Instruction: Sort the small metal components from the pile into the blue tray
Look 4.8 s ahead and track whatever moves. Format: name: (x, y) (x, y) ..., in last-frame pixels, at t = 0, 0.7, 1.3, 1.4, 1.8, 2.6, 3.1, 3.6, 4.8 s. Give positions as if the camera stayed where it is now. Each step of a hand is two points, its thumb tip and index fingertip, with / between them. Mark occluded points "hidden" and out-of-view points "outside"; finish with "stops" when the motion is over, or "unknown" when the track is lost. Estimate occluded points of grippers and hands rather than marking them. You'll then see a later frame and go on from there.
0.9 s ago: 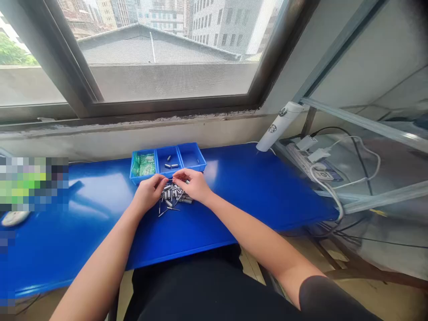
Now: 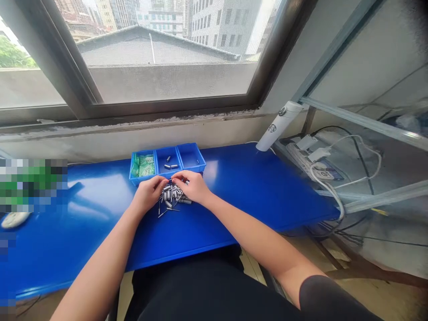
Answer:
thin metal pin: (170, 180) (170, 180) (170, 180) (169, 181) (169, 180) (170, 180) (172, 179) (188, 161) (197, 162)
right hand: (173, 180)/(171, 180) (173, 180)/(171, 181) (172, 181)/(170, 182) (172, 183)/(169, 182) (172, 181)/(169, 183) (173, 181)/(170, 181) (174, 176)/(174, 175) (190, 162)/(191, 161) (177, 187)/(173, 183)

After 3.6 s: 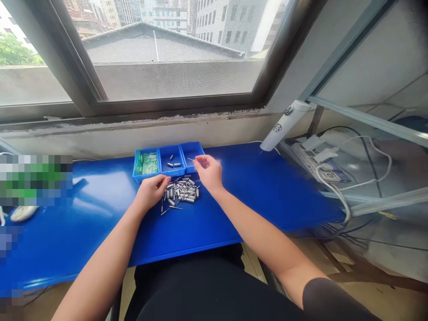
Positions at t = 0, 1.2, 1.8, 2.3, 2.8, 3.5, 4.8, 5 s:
thin metal pin: (191, 160) (200, 161) stops
right hand: (193, 161)/(194, 160) (180, 185)/(175, 182) (183, 185)/(175, 184) (181, 181)/(177, 179) (177, 178)/(179, 175) (176, 179)/(179, 177) (174, 180)/(177, 178) (178, 182)/(181, 180)

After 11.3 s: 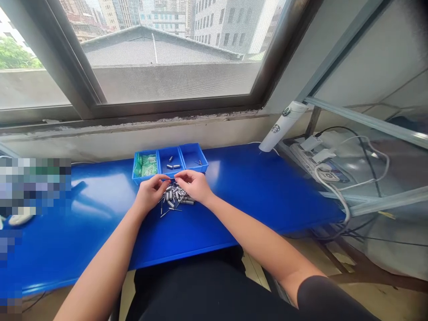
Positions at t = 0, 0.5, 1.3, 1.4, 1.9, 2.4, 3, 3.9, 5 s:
thin metal pin: (173, 179) (172, 179) (172, 180) (172, 180) (172, 180) (187, 167) (194, 165) stops
right hand: (176, 180)/(174, 178) (175, 180)/(174, 179) (175, 182)/(172, 180) (175, 182)/(173, 180) (172, 183)/(174, 183) (183, 166)/(186, 179) (184, 182)/(180, 181) (183, 183)/(175, 180) (176, 181)/(173, 181)

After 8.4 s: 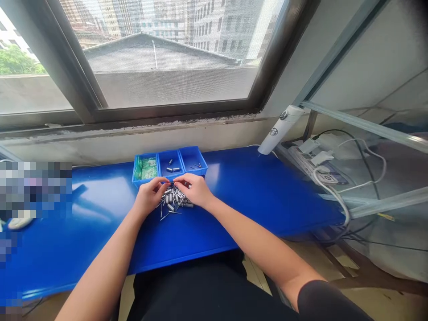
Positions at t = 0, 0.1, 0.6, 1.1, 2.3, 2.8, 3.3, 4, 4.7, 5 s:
thin metal pin: (171, 183) (171, 183) (172, 182) (172, 182) (172, 182) (175, 182) (174, 182) (192, 168) (194, 165) (194, 165)
right hand: (176, 183)/(173, 183) (176, 184)/(172, 183) (176, 183)/(173, 182) (176, 183)/(174, 182) (175, 184)/(173, 183) (176, 183)/(172, 184) (175, 184)/(173, 185) (192, 168)/(189, 174) (181, 183)/(179, 185) (182, 187)/(176, 187)

